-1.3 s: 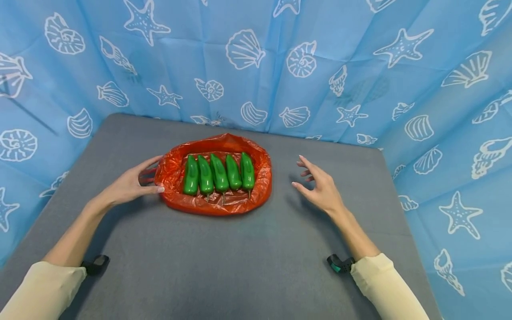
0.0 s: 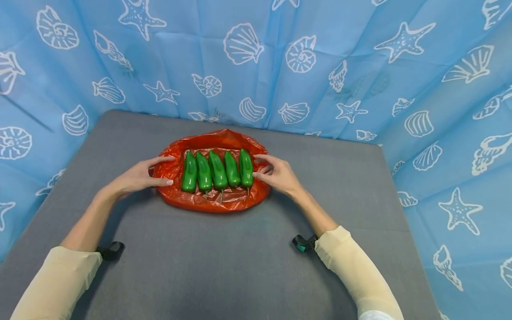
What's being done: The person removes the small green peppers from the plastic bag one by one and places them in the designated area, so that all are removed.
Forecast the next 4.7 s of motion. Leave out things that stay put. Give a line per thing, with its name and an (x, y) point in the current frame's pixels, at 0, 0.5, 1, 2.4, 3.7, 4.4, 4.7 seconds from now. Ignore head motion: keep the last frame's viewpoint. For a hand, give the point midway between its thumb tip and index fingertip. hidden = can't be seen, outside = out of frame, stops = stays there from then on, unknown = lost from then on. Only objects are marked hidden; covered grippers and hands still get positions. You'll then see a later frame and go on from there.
small green pepper: (246, 168) (246, 168) (246, 169) (252, 153) (284, 155) (298, 156) (300, 156)
right hand: (259, 166) (253, 171) (248, 174) (254, 159) (286, 161) (302, 161) (304, 161)

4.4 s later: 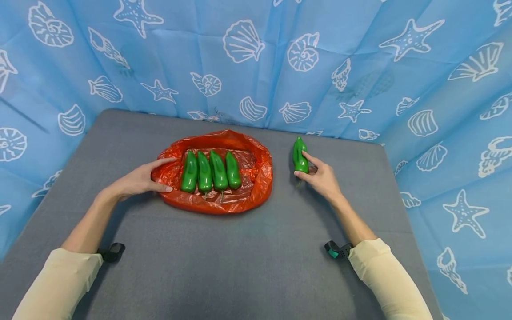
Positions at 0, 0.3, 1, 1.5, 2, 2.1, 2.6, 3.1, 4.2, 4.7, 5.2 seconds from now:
right hand: (303, 162) (306, 162) (305, 161) (304, 161) (308, 157) (309, 156) (307, 151) (294, 153) (263, 164) (249, 169) (238, 172)

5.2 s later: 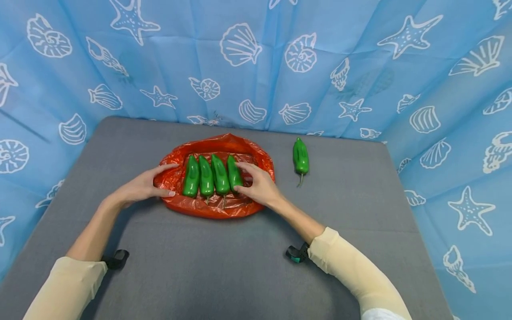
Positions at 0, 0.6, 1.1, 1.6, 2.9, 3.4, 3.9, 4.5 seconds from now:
small green pepper: (234, 174) (234, 174) (235, 174) (237, 171) (257, 163) (270, 159) (284, 157) (299, 155)
right hand: (239, 176) (235, 178) (235, 177) (238, 173) (259, 166) (273, 162) (286, 159) (302, 156)

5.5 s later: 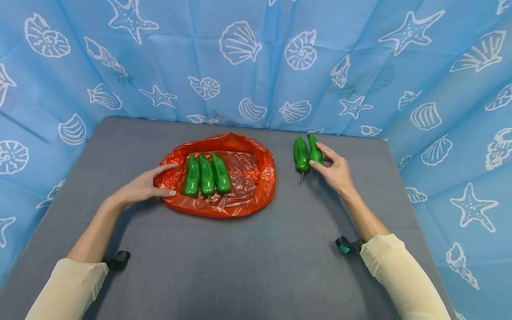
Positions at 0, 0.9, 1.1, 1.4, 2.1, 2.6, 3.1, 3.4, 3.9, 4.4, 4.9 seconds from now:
right hand: (319, 153) (320, 155) (318, 156) (318, 157) (319, 154) (318, 152) (309, 156) (299, 158) (286, 161) (272, 165) (256, 169)

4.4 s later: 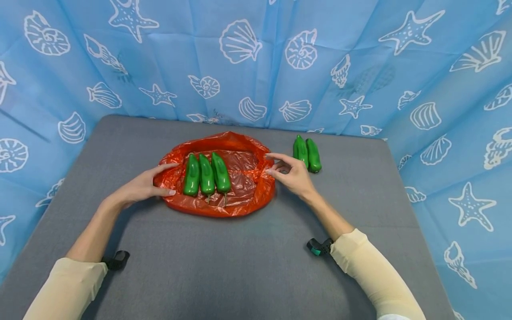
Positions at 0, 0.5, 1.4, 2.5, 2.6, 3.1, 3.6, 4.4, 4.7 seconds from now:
small green pepper: (221, 172) (221, 172) (221, 172) (220, 173) (220, 173) (223, 170) (224, 169) (238, 164) (245, 160)
right hand: (272, 164) (256, 168) (233, 172) (224, 180) (224, 180) (227, 177) (229, 176) (243, 171) (250, 167)

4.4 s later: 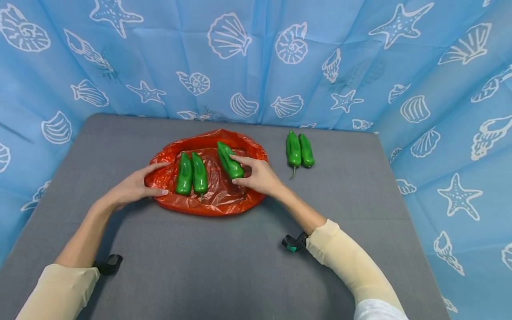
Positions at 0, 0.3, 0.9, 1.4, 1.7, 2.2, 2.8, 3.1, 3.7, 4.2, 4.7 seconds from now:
small green pepper: (230, 162) (237, 158) (255, 150) (266, 146) (273, 144) (282, 142) (295, 144) (303, 144) (314, 143) (318, 144) (320, 146)
right hand: (235, 168) (243, 165) (261, 158) (273, 153) (280, 151) (288, 150) (301, 148) (308, 149) (318, 147) (323, 148) (325, 149)

